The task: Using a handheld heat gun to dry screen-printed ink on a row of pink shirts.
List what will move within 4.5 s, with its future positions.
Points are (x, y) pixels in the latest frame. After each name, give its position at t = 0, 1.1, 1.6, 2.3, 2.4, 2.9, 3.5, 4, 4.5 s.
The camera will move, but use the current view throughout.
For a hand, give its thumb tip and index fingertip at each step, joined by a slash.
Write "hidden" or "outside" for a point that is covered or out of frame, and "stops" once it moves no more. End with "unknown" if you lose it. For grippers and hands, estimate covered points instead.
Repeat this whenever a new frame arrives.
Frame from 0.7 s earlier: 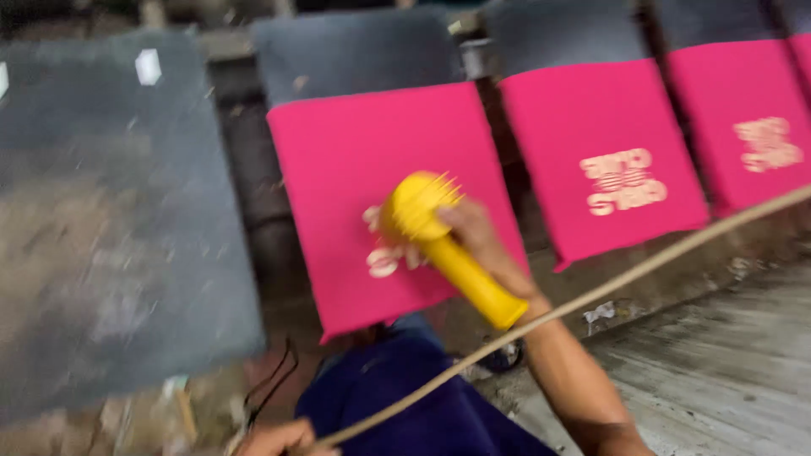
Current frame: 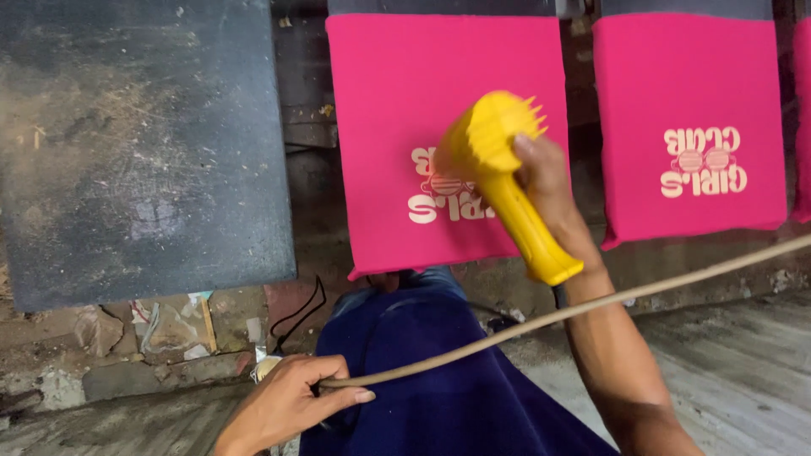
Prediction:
yellow heat gun: (501, 171) (577, 171) (511, 207) (495, 201) (498, 203) (486, 249) (546, 225) (538, 215) (577, 229)
beige power cable: (564, 313) (578, 298) (565, 297) (554, 315) (554, 313) (551, 321) (556, 313) (562, 308) (567, 292)
left hand: (369, 394)/(331, 401) (362, 385)/(319, 392) (371, 388)/(321, 394) (370, 394)/(325, 403) (370, 395)/(329, 404) (365, 399)/(324, 403) (357, 396)/(311, 401) (354, 393)/(310, 397) (346, 384)/(305, 388)
right hand: (516, 140)/(489, 146) (610, 138)/(560, 147) (523, 179)/(501, 198) (501, 170)/(477, 189) (508, 168)/(484, 194) (484, 219)/(455, 219) (562, 191)/(530, 205) (561, 183)/(531, 193) (603, 193)/(571, 214)

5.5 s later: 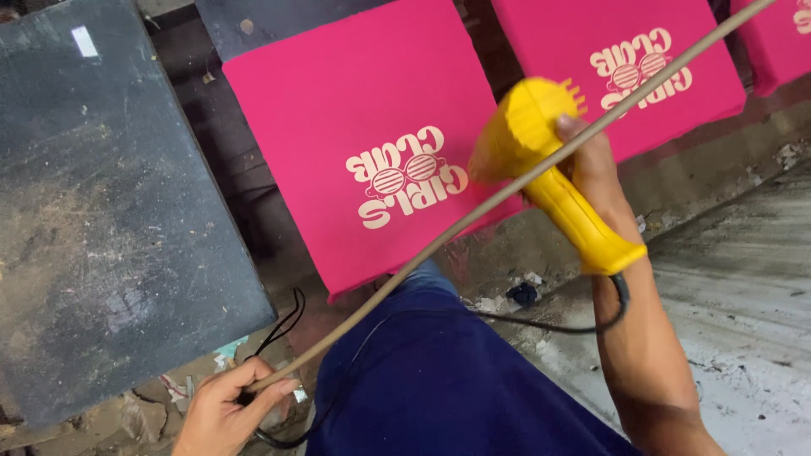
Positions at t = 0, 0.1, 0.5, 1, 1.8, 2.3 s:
yellow heat gun: (547, 167) (534, 164) (527, 192) (472, 192) (482, 120) (435, 115)
beige power cable: (507, 191) (501, 191) (494, 198) (490, 198) (487, 210) (487, 213)
left hand: (291, 380)/(287, 402) (291, 381)/(282, 403) (292, 376)/(275, 404) (287, 380)/(264, 404) (290, 386)/(271, 404) (311, 379)/(286, 396)
right hand: (555, 118)/(534, 138) (554, 115)/(524, 130) (527, 145)/(520, 129) (467, 159)/(453, 160) (492, 75)/(468, 105) (441, 64)/(425, 73)

